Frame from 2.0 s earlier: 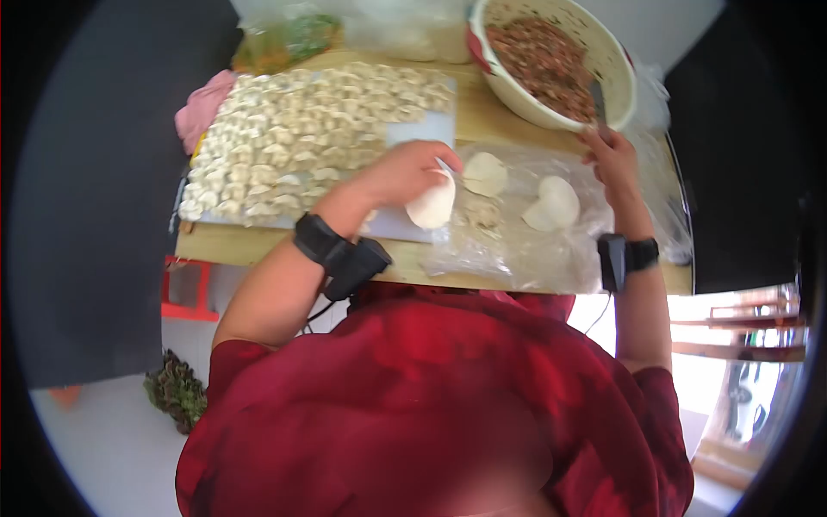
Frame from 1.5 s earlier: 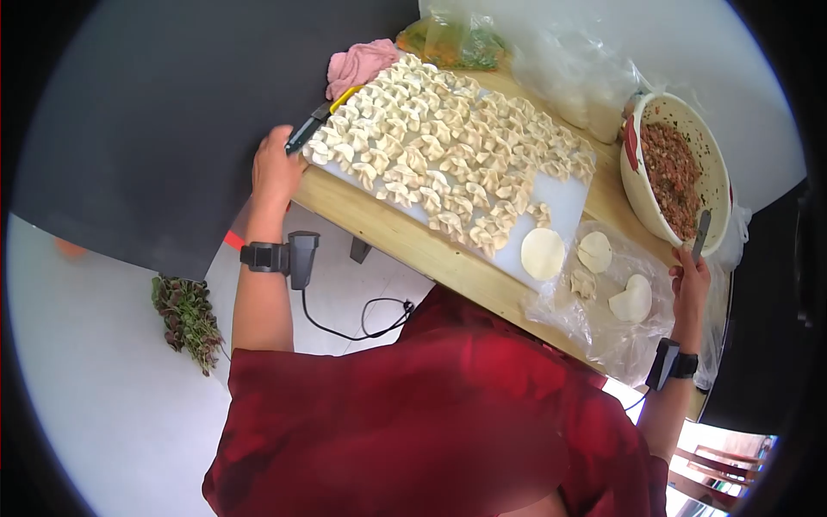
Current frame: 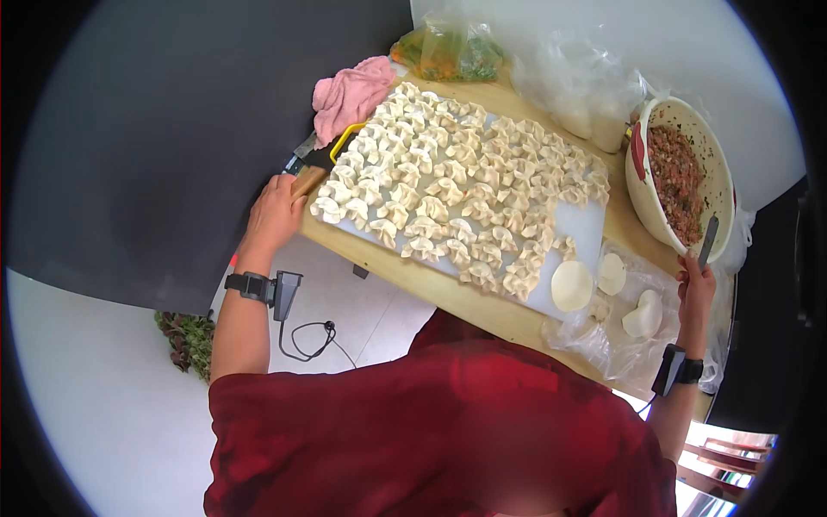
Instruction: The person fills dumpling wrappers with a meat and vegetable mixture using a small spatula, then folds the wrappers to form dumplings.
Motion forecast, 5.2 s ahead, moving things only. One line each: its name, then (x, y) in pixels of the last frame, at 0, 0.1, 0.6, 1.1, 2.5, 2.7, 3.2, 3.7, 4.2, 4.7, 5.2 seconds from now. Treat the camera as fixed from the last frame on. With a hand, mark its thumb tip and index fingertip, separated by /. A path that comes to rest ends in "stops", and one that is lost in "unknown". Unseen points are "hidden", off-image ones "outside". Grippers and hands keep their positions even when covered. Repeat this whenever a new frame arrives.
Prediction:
small metal spatula: (708, 243) (708, 243) (707, 243) (705, 246) (712, 245) (714, 246) (710, 255) (688, 316) (628, 223) (624, 224) (630, 236)
cleaver with wooden handle: (318, 165) (318, 165) (280, 217) (374, 232) (639, 226) (641, 226) (649, 231) stops
white cutting board with dumplings: (465, 194) (465, 194) (465, 194) (465, 194) (465, 194) (465, 194) (465, 194) (465, 194) (471, 191) (470, 193) (481, 186)
left hand: (299, 199)/(292, 180) (297, 200)/(290, 182) (260, 281)/(245, 257) (291, 351)/(276, 304) (639, 246)/(636, 227) (637, 243)/(635, 223) (642, 241)/(649, 224) (435, 267)/(422, 214) (383, 251)/(332, 190) (370, 245)/(315, 179) (352, 241)/(327, 193)
right hand: (690, 251)/(687, 258) (690, 251)/(687, 258) (690, 254)/(686, 258) (695, 256)/(680, 266) (703, 249)/(687, 257) (702, 251)/(687, 256) (700, 268)/(687, 270) (678, 327)/(664, 333) (623, 248)/(611, 255) (618, 247)/(607, 256) (625, 263)/(609, 264)

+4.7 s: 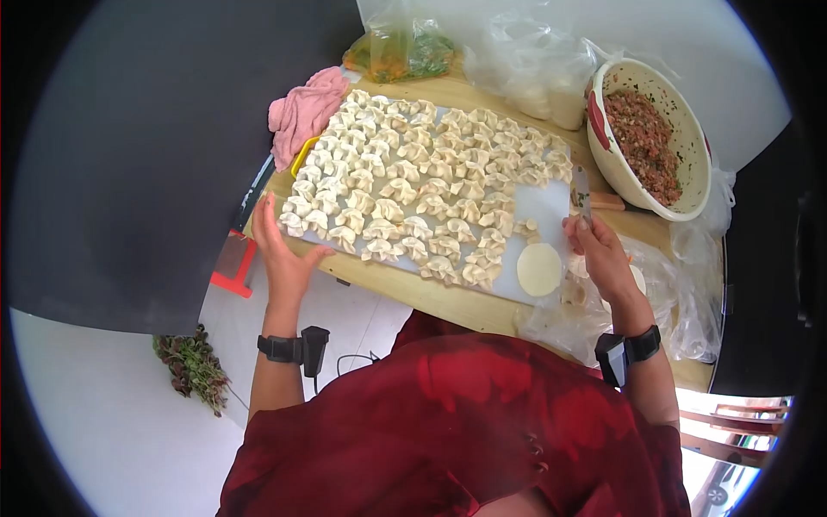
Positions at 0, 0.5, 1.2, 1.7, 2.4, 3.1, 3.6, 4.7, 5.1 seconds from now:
small metal spatula: (581, 196) (591, 208) (631, 346) (640, 349) (703, 287) (681, 209) (680, 216) (670, 259) (685, 248)
round dumpling wrapper: (539, 269) (539, 269) (538, 276) (537, 275) (612, 254) (644, 236) hidden (644, 246) (643, 245)
left hand: (331, 251)/(271, 195) (314, 249)/(282, 205) (530, 311)/(544, 300) (529, 300)/(538, 296) (629, 237)/(628, 236) (651, 214)/(653, 220) unknown
right hand: (579, 220)/(568, 232) (589, 236)/(574, 240) (637, 357)/(639, 352) (646, 362)/(644, 358) (710, 307)/(706, 302) (698, 216)/(693, 212) (690, 220)/(686, 217) (685, 284)/(686, 268) (696, 273)/(697, 262)

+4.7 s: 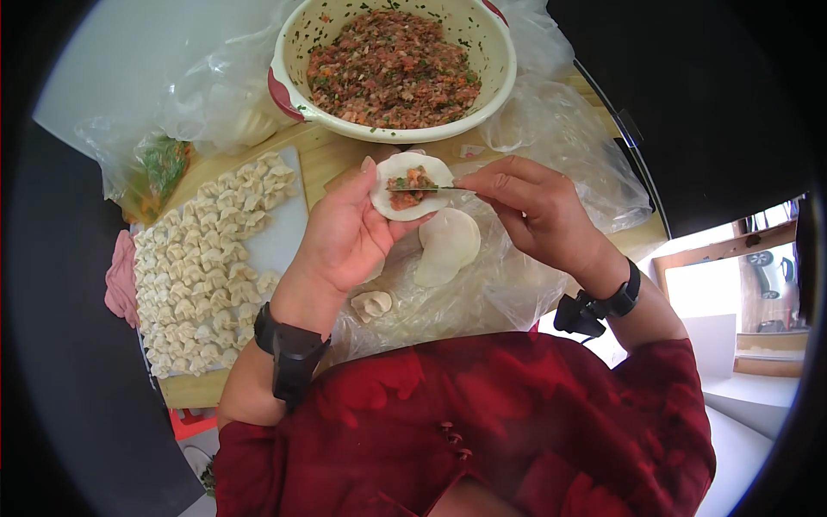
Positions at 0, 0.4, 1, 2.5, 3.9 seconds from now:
small metal spatula: (433, 189) (455, 151) (446, 111) (572, 93) (469, 53)
round dumpling wrapper: (412, 186) (411, 186) (412, 170) (365, 164) (376, 215)
cream bowl of meat filling: (393, 62) (393, 62) (393, 62) (457, 85) (352, 81)
left hand: (368, 157)/(412, 158) (364, 156)/(411, 158) (378, 148)/(410, 148) (343, 138)/(374, 135) (357, 192)/(375, 186)
right hand: (496, 199)/(470, 182) (508, 167)/(495, 154) (476, 97)/(468, 95) (539, 122)/(529, 133) (450, 85)/(448, 87)

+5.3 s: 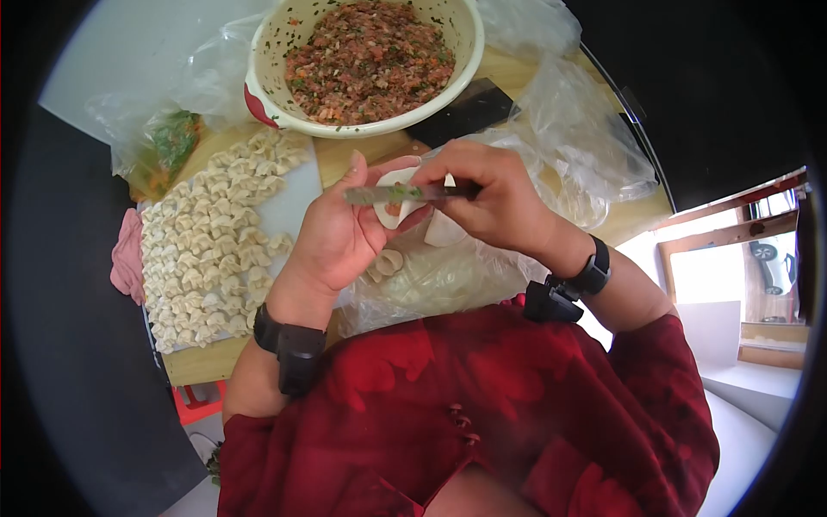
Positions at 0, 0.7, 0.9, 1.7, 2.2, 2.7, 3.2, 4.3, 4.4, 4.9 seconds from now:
small metal spatula: (407, 193) (441, 125) (435, 131) (424, 145) (445, 121) (496, 102) (491, 108) (564, 61) (572, 57) (518, 94)
round dumpling wrapper: (401, 200) (410, 178) (411, 173) (431, 165) (460, 150) (467, 146) (490, 127) (569, 75) stops
left hand: (360, 155)/(408, 154) (404, 172)/(419, 147) (407, 169)/(416, 145) (426, 169)/(423, 159) (450, 145)/(437, 142) (444, 139)/(441, 129) (466, 130)/(469, 113) (358, 163)/(361, 158) (357, 168)/(361, 164) (358, 190)/(362, 183)
right hand: (437, 201)/(419, 187) (435, 171)/(436, 165) (435, 176)/(441, 166) (451, 171)/(460, 166) (480, 155)/(487, 145) (498, 152)/(506, 123) (507, 131)/(508, 114) (575, 74)/(574, 66) (584, 70)/(584, 61) (533, 101)/(518, 87)

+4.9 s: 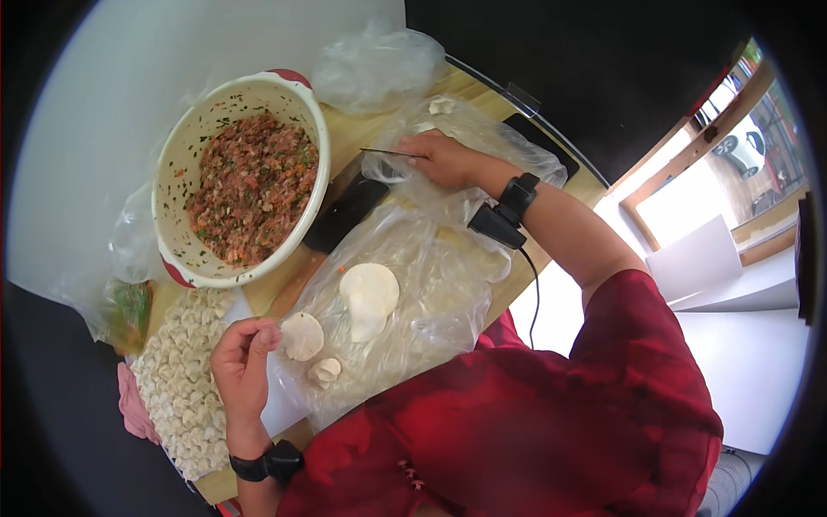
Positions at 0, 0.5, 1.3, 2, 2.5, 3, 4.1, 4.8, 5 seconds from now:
small metal spatula: (394, 154) (390, 116) (292, 279) (271, 298) (258, 205) (268, 235) (272, 231) (244, 295) (247, 321)
round dumpling wrapper: (367, 314) (367, 314) (331, 290) (321, 314) (292, 301) (280, 296) (277, 305) (274, 304) (274, 315)
left hand: (264, 331)/(266, 322) (294, 338)/(294, 328) (285, 313)/(280, 307) (276, 319)/(294, 298) (249, 306)/(268, 291) (231, 299)/(249, 282) (228, 315)/(249, 296) (220, 318)/(242, 296) (222, 330)/(243, 308)
right hand: (412, 153)/(391, 146) (403, 137)/(395, 132) (316, 323)/(315, 305) (291, 311)/(293, 299) (278, 189)/(277, 190) (276, 221)/(277, 218) (280, 218)/(273, 219) (276, 280)/(257, 281) (292, 291)/(256, 302)

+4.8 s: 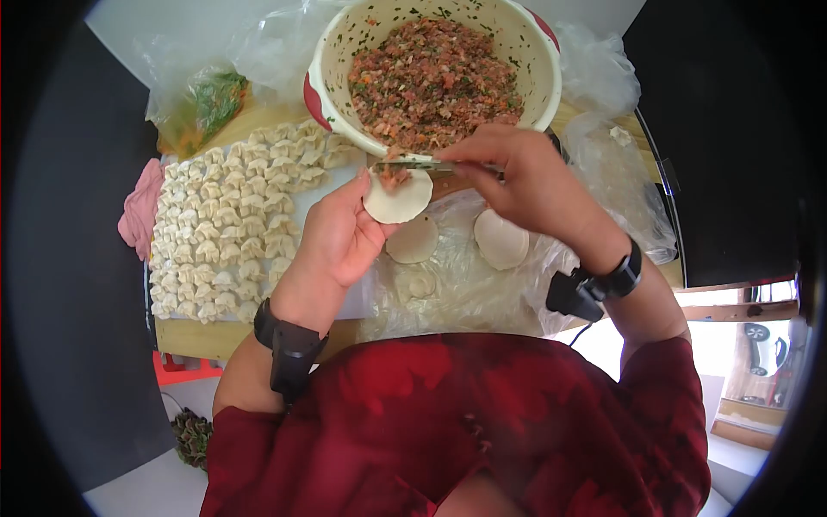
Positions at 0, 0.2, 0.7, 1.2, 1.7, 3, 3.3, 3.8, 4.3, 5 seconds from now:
small metal spatula: (426, 165) (413, 191) (415, 176) (425, 160) (464, 130) (454, 175) (451, 192) (464, 167) (454, 146) (471, 157)
round dumpling wrapper: (398, 193) (388, 203) (394, 182) (390, 175) (386, 188) (410, 207) (416, 204) (423, 187) (427, 176) (433, 159)
left hand: (361, 169)/(394, 165) (354, 182)/(386, 176) (356, 155)/(391, 149) (354, 148)/(384, 137) (349, 162)/(379, 157) (376, 177)/(408, 175) (382, 177)/(416, 170) (382, 156)/(415, 146) unknown
right hand: (475, 176)/(453, 162) (483, 196)/(449, 180) (495, 188)/(454, 168) (502, 181)/(465, 155) (509, 129)/(492, 120) (507, 193)/(487, 177) (515, 209)/(491, 189) (526, 189)/(510, 169) (504, 172)/(493, 152) (464, 177)/(470, 160)

